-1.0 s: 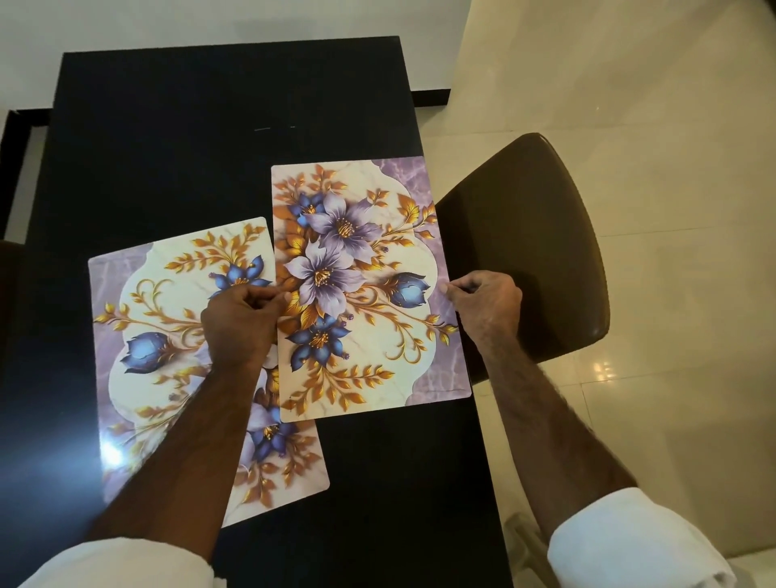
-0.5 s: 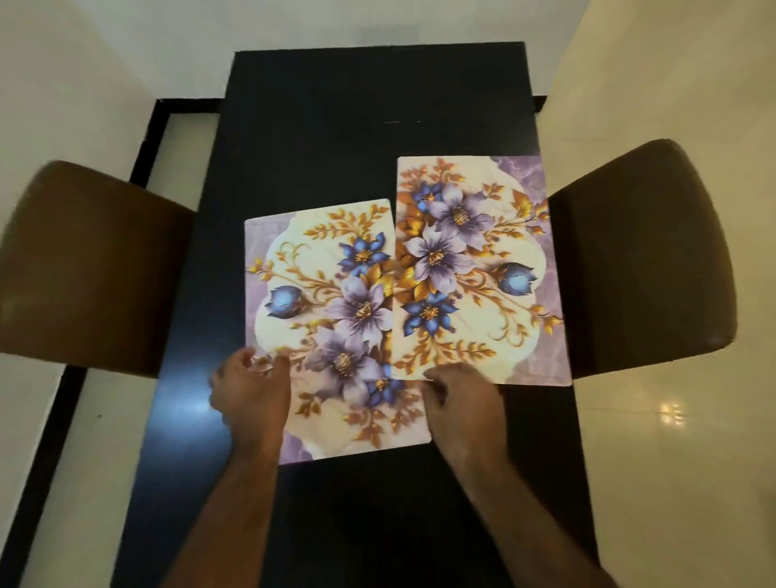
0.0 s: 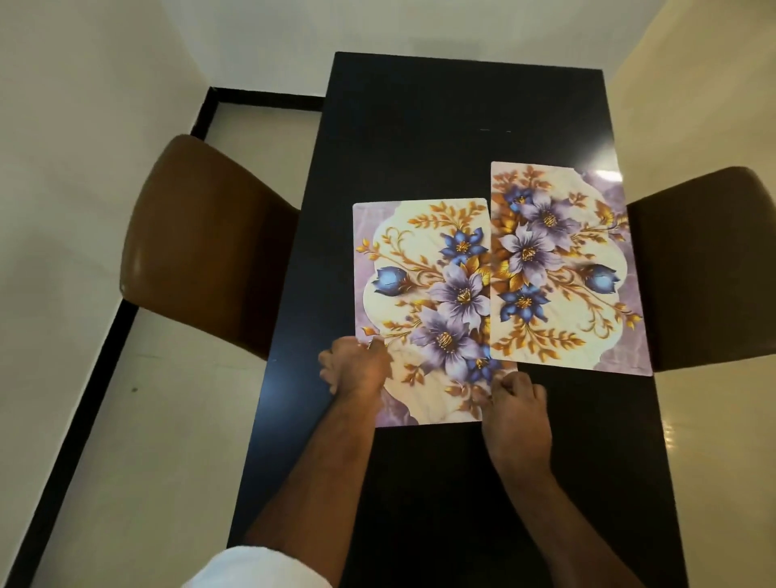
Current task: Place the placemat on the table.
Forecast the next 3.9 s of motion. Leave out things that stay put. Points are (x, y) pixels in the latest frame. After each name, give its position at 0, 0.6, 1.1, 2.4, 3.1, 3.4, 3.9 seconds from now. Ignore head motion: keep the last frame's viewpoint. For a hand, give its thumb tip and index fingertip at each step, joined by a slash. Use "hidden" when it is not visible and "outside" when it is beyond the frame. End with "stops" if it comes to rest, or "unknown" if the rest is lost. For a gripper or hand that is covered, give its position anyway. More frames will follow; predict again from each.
purple floral placemat: (429, 308) (359, 282) (373, 244) (367, 258) stops
left hand: (374, 335)/(360, 342) (286, 312)/(282, 310) (296, 255)/(289, 254) (294, 273)/(286, 277) stops
right hand: (483, 406)/(495, 387) (418, 314)/(423, 313) (428, 253)/(435, 247) (425, 275)/(438, 270) (427, 270)/(439, 267) stops

